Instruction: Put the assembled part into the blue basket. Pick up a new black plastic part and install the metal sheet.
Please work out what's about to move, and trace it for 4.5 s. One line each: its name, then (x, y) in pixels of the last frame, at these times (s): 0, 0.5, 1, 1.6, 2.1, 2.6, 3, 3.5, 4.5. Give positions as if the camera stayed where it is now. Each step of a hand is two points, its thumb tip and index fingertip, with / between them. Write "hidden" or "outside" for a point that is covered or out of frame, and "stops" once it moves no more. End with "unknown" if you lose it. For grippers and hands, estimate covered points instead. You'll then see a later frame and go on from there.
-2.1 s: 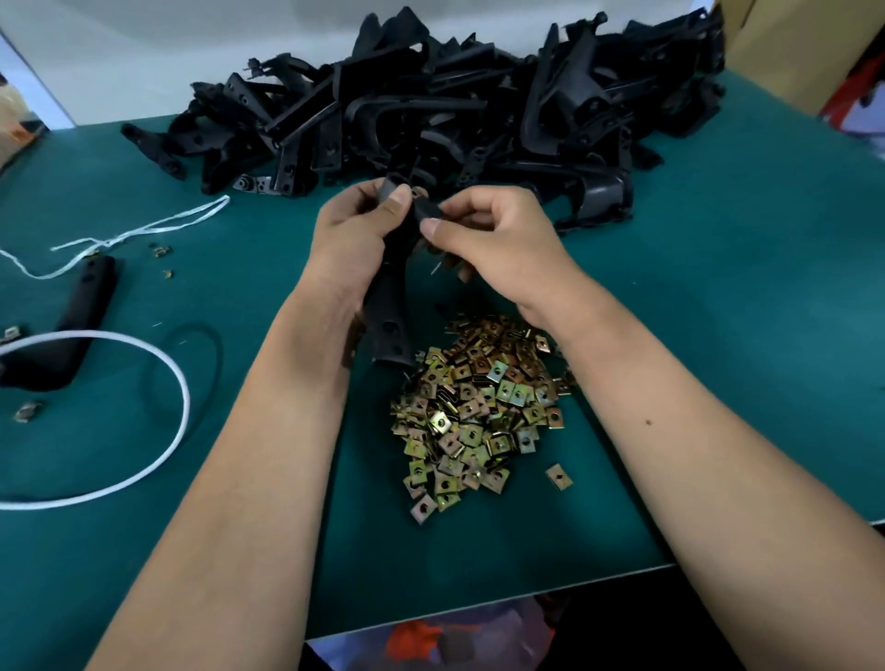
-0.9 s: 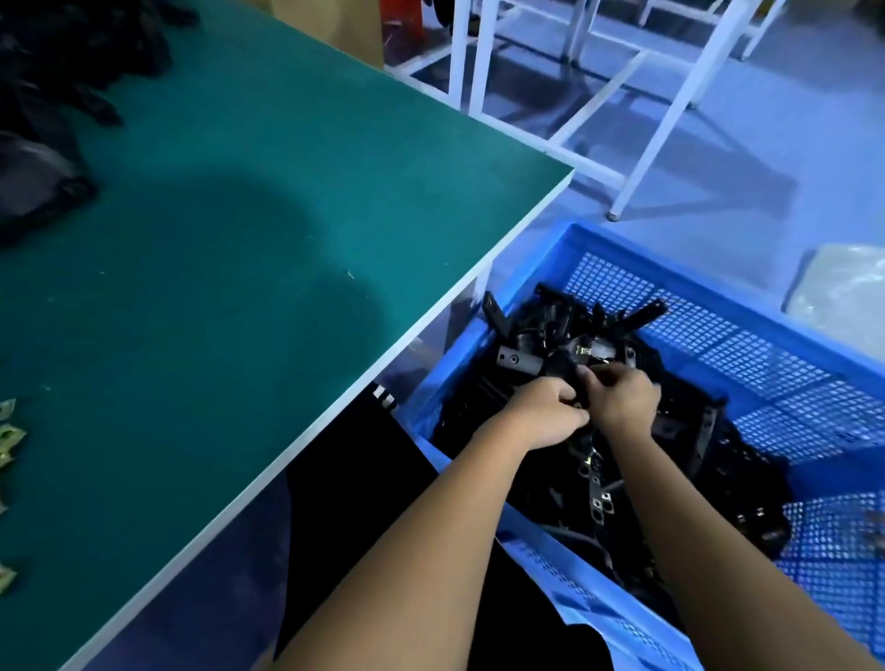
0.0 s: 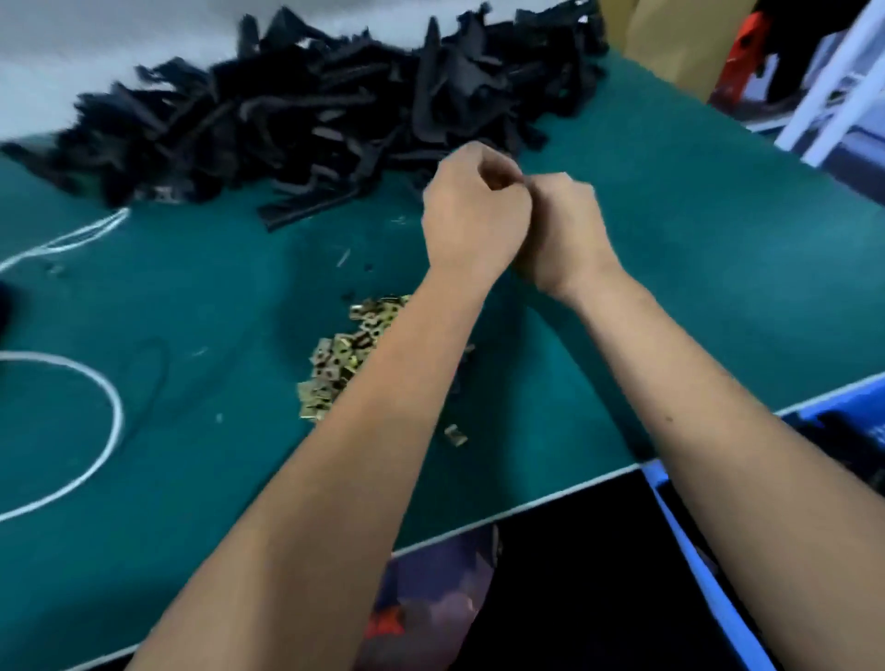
black plastic bracket: (329, 198) (296, 199) (251, 169) (200, 204) (279, 213) (288, 206) (289, 205) (291, 206) (264, 228)
left hand: (505, 200)/(522, 180) (256, 238)/(252, 223) (249, 154)/(298, 177) (243, 215)/(253, 204) (314, 236)/(301, 199) (339, 244)/(300, 182) (343, 247)/(307, 182) (344, 251)/(308, 185) (329, 271)/(294, 199)
right hand: (518, 230)/(504, 235) (328, 194)/(343, 199) (297, 205)/(283, 223) (319, 359)/(317, 347) (348, 220)/(343, 211) (359, 213)/(355, 204) (361, 214)/(350, 201) (358, 218)/(349, 210) (326, 253)/(337, 236)

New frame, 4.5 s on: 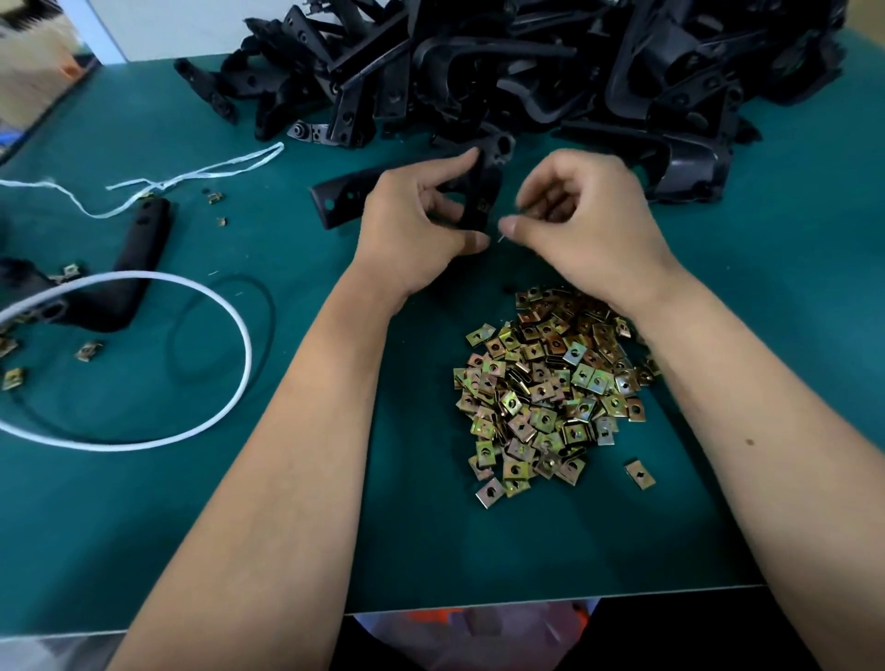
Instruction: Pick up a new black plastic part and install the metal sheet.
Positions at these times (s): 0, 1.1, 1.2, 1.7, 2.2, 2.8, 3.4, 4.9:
black plastic bracket: (449, 187) (445, 165) (445, 164) (450, 170) (477, 186) (485, 192) (493, 216) (748, 103)
brass metal clip: hidden (468, 189) (468, 188) (470, 192) (496, 210) (501, 214) (505, 230) hidden
brass metal clip: hidden hidden hidden (519, 227) (539, 178) (536, 177) (522, 189) hidden
left hand: (490, 246)/(467, 158) (478, 230)/(440, 134) (477, 229)/(439, 133) (475, 231)/(452, 140) (486, 257)/(494, 156) (495, 261)/(501, 163) (498, 273)/(510, 185) (703, 190)/(703, 156)
right hand: (499, 225)/(514, 208) (484, 295)/(484, 296) (492, 269)/(485, 274) (525, 240)/(506, 220) (541, 191)/(539, 174) (547, 174)/(534, 187) (532, 184)/(521, 207) (779, 134)/(774, 124)

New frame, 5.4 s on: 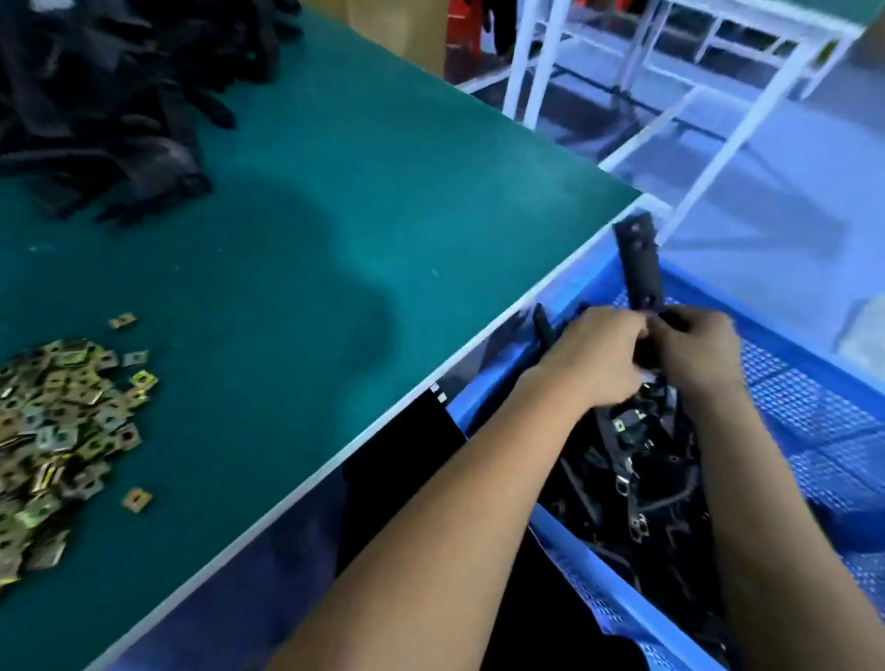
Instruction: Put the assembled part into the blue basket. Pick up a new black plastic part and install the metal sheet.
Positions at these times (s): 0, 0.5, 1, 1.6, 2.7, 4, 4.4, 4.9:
black plastic bracket: (644, 297) (637, 343) hidden hidden hidden hidden hidden hidden
black plastic bracket: (152, 169) (152, 169) (152, 169) (165, 157) outside outside outside outside
left hand: (630, 369)/(634, 350) (594, 363)/(615, 342) (365, 161)/(388, 130) outside outside outside outside outside
right hand: (637, 320)/(636, 334) (618, 351)/(627, 345) (397, 178)/(395, 177) outside outside outside outside outside

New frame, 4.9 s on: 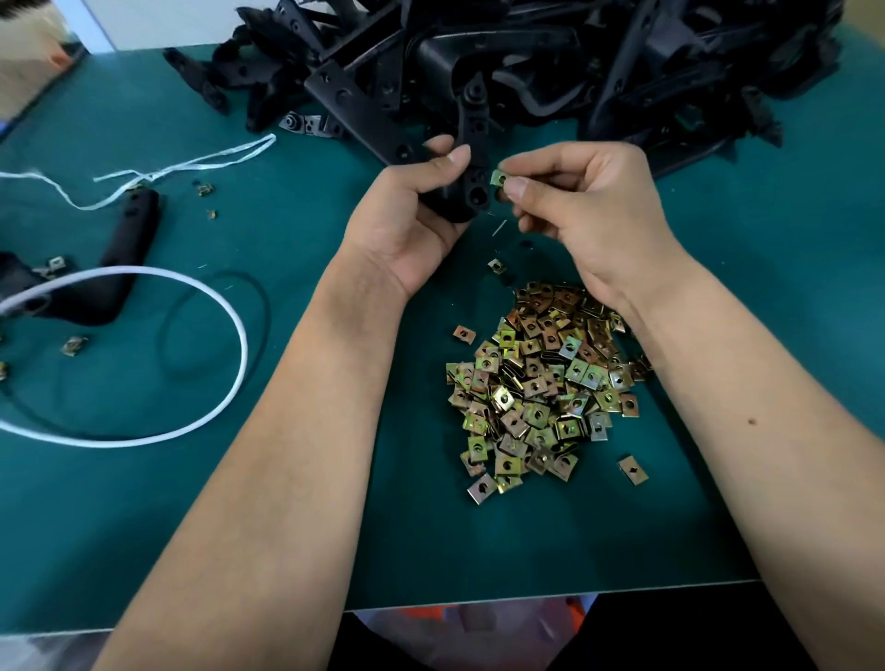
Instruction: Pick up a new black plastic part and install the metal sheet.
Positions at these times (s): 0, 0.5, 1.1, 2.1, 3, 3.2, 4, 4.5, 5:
black plastic bracket: (429, 173) (438, 179) (443, 169) (438, 180) (442, 181) (445, 181) (451, 183) (458, 184) (470, 189)
brass metal clip: (498, 178) (502, 190) (488, 183) (477, 208) (480, 208) (485, 204) (492, 208) (498, 209) (508, 215)
brass metal clip: (496, 266) (496, 266) (496, 266) (512, 167) (541, 150) (525, 162) (522, 156) (522, 160) (516, 163)
left hand: (468, 166)/(453, 144) (484, 176)/(468, 154) (486, 172)/(463, 148) (479, 167)/(479, 164) (482, 169)/(477, 166) (484, 164)/(487, 162) (491, 164)/(491, 160) (499, 169)/(496, 167) (510, 176)/(512, 177)
right hand: (508, 191)/(504, 173) (505, 205)/(512, 180) (496, 187)/(512, 163) (518, 187)/(512, 165) (529, 169)/(532, 162) (520, 180)/(527, 166) (529, 148)/(524, 173) (525, 152)/(529, 186) (524, 152)/(531, 191)

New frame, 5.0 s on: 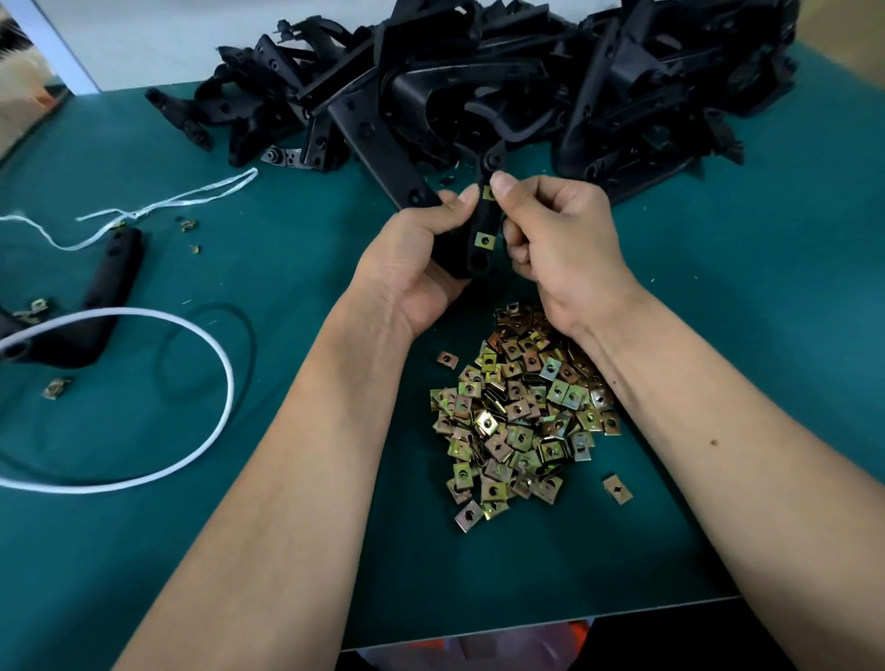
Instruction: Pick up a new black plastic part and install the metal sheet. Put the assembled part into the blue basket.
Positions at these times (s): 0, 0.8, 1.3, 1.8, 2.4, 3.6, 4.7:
black plastic bracket: (442, 221) outside outside outside hidden hidden hidden
black plastic bracket: hidden hidden hidden hidden hidden (365, 23) (383, 66)
left hand: (484, 203)/(485, 206) outside outside outside outside (395, 149)/(360, 108) (333, 207)/(343, 187)
right hand: (496, 180)/(504, 218) outside outside outside outside (434, 187)/(439, 29) (431, 371)/(433, 338)

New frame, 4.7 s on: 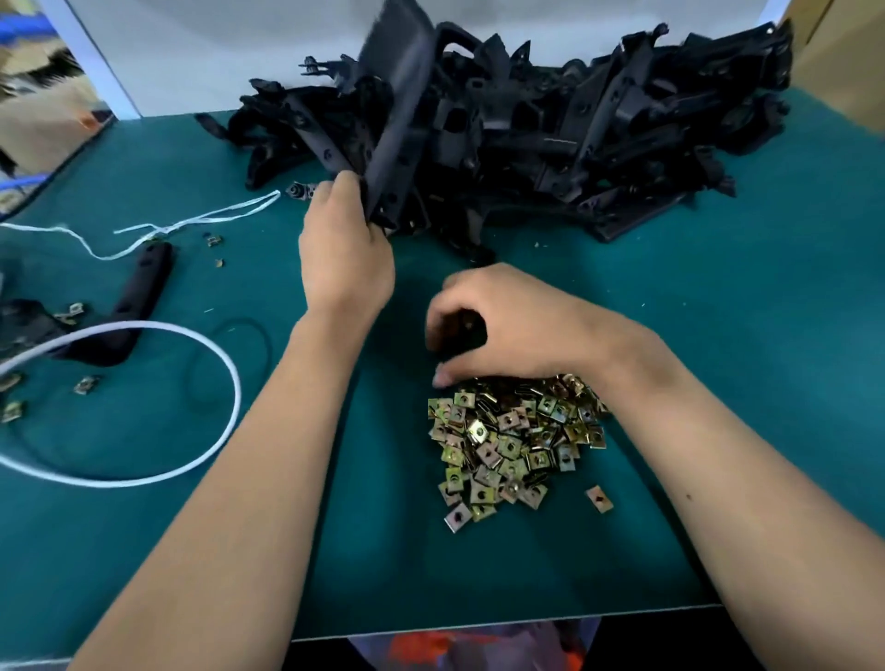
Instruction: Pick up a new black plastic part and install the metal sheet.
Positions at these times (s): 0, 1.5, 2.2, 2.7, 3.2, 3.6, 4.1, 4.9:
black plastic bracket: hidden (497, 222) (443, 229) (454, 240) stops
black plastic bracket: (394, 118) (360, 213) stops
brass metal clip: hidden (555, 199) (532, 229) (519, 238) (505, 241) (500, 247) (493, 248) (514, 242)
left hand: (348, 229)/(357, 212) (495, 281)/(473, 236) (465, 229)/(421, 264) (490, 260)/(439, 273) (495, 265)/(434, 274) (495, 271)/(437, 276) (497, 266)/(450, 272) (500, 265)/(453, 273)
right hand: (429, 382)/(433, 352) (563, 202)/(550, 207) (535, 237)/(520, 229) (527, 240)/(510, 236) (509, 242)/(497, 229) (504, 242)/(504, 233) (524, 223)/(503, 237) (521, 246)/(512, 234)

